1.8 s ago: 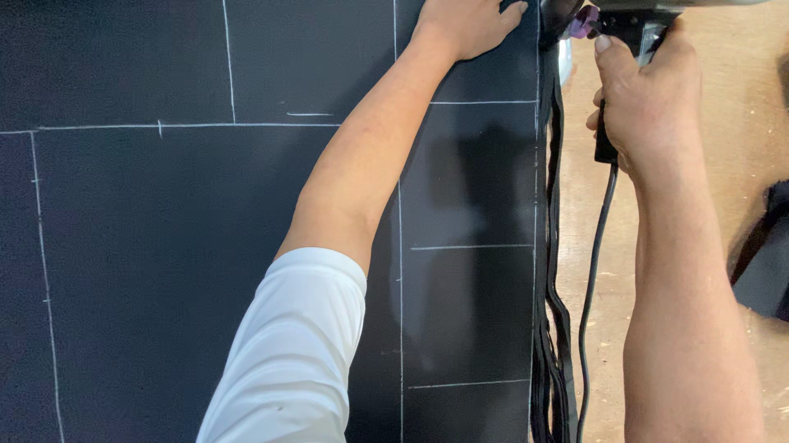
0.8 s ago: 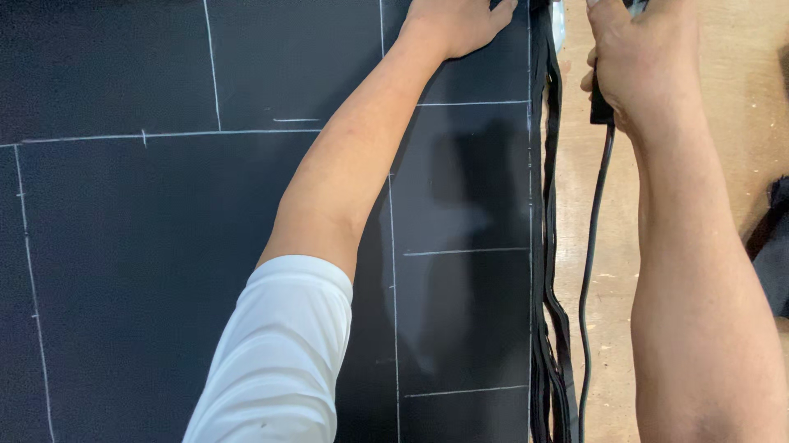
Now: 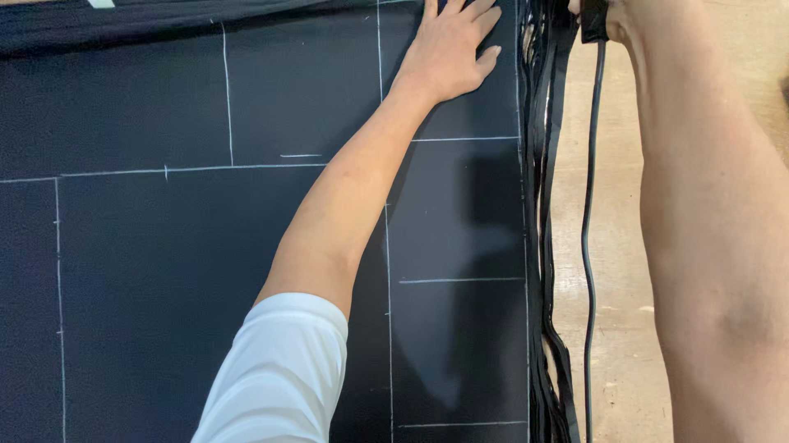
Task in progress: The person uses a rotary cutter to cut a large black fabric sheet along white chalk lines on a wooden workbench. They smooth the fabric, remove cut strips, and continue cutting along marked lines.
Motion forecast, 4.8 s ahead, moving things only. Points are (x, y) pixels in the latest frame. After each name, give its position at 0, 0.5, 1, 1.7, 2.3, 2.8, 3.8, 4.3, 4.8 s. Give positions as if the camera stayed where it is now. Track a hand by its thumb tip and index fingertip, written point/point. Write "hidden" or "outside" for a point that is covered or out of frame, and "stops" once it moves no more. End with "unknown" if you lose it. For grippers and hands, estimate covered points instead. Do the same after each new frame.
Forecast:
bunch of black fabric strips: (544, 265) (544, 265) (544, 265) (668, 191) (612, 255) (690, 156) (671, 147) (671, 147) (671, 124)
left hand: (498, 50)/(498, 9) (483, 56)/(479, 28) (481, 55)/(473, 37) (486, 46)/(475, 36) (474, 56)/(468, 42) (476, 52)/(462, 46) (469, 50)/(457, 47) unknown

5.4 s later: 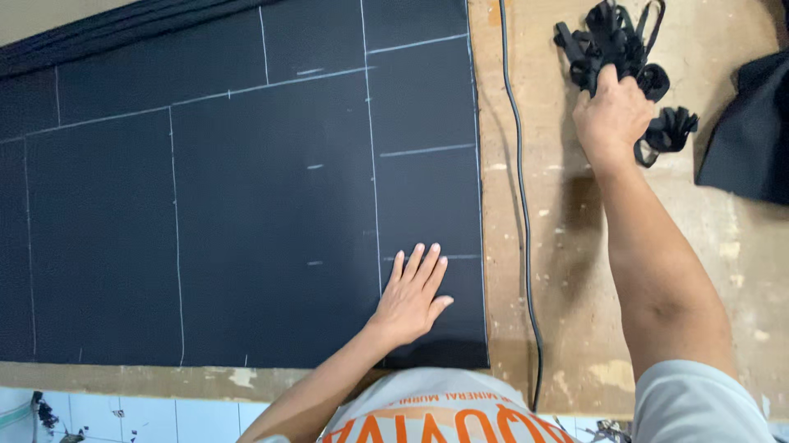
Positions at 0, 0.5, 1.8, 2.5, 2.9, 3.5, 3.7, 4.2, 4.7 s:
bunch of black fabric strips: (619, 64) (634, 214) (668, 202) (650, 155) (708, 120) (529, 252) (519, 261) (567, 268) (458, 263)
left hand: (449, 299)/(441, 259) (460, 287)/(451, 244) (466, 271)/(453, 229) (488, 273)/(468, 240) (476, 276)/(459, 247) (549, 268)/(553, 242) (543, 251)/(552, 256) (590, 292)/(568, 286) (492, 296)/(483, 271)
right hand: (583, 91)/(607, 74) (605, 227)/(623, 231) (615, 249)/(613, 225) (642, 168)/(667, 161) (711, 114)/(707, 103) (539, 260)/(541, 247) (525, 295)/(526, 274) (593, 245)/(548, 219) (466, 207)/(429, 217)

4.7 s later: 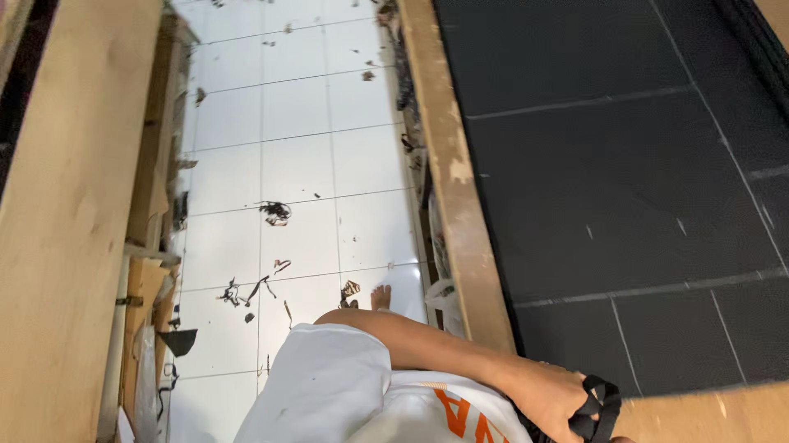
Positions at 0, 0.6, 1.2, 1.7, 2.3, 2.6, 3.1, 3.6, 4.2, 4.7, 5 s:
bunch of black fabric strips: (594, 410) (473, 271) (384, 142) (345, 27) outside outside outside outside hidden hidden hidden
left hand: outside/(582, 429) (453, 290)/(450, 279) (365, 153)/(367, 114) (343, 35)/(341, 2) outside outside outside outside outside outside (292, 23)/(302, 33)
right hand: (629, 405)/(589, 359) (482, 272)/(479, 258) (395, 148)/(404, 135) (360, 37)/(355, 37) outside outside outside outside outside (242, 65)/(246, 77) (240, 79)/(242, 88)

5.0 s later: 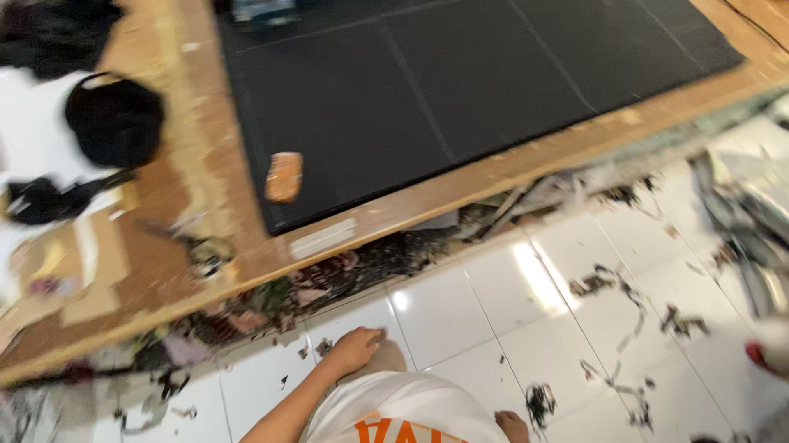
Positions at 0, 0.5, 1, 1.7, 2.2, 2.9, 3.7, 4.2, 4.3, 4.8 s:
left hand: (379, 346)/(383, 333) (498, 263)/(501, 260) (583, 136)/(584, 126) (584, 129)/(578, 116) (635, 83)/(627, 72) (698, 61)/(684, 48) (685, 79)/(662, 73) (667, 69)/(658, 57) (667, 72)/(658, 60) (686, 74)/(664, 67)
right hand: (479, 387)/(480, 389) (526, 378)/(523, 382) (599, 324)/(591, 330) (696, 112)/(699, 100) (662, 63)/(670, 42) (685, 69)/(687, 49) outside outside outside outside

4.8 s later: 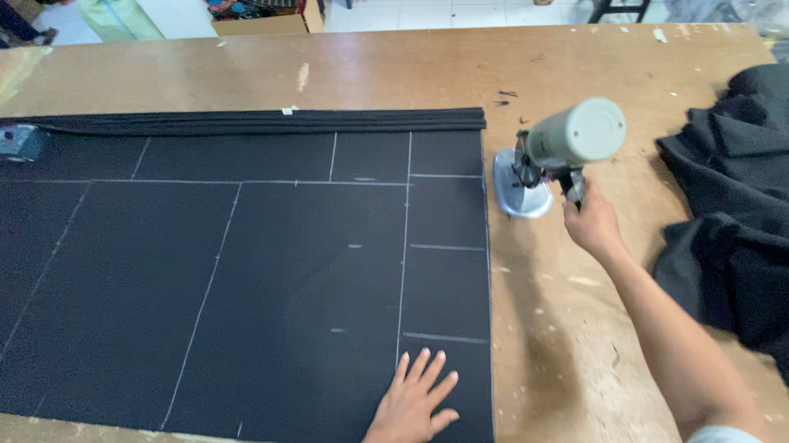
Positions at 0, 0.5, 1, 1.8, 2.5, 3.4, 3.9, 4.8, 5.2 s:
electric rotary fabric cutter: (558, 149) (629, 315) outside outside outside outside outside outside outside
left hand: (455, 416)/(452, 378) (457, 413)/(456, 371) (449, 415)/(457, 381) outside (448, 429)/(471, 390) (376, 420)/(388, 404) outside outside outside/(381, 434)
right hand: (568, 202)/(586, 174) (611, 386)/(628, 371) outside outside outside outside outside outside outside

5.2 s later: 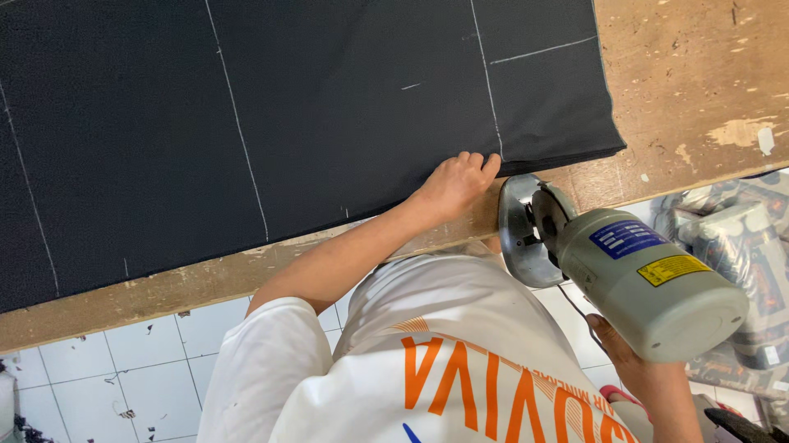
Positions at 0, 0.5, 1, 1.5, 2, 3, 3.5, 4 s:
electric rotary fabric cutter: (619, 265) (605, 256) (602, 255) (595, 239) (591, 228) (578, 185) (577, 164) (577, 156)
left hand: (472, 183)/(489, 159) (475, 184)/(497, 177) (483, 191)/(506, 182) (479, 187)/(504, 178) (477, 183)/(502, 178) (473, 149)/(487, 133) (475, 124)/(485, 101) (472, 117)/(478, 94)
right hand: (594, 320)/(603, 308) (584, 311)/(588, 310) (577, 306)/(579, 315) (569, 286)/(571, 303) (563, 273)/(567, 283) (548, 228)/(548, 233) (544, 210)/(544, 215) (542, 204)/(543, 216)

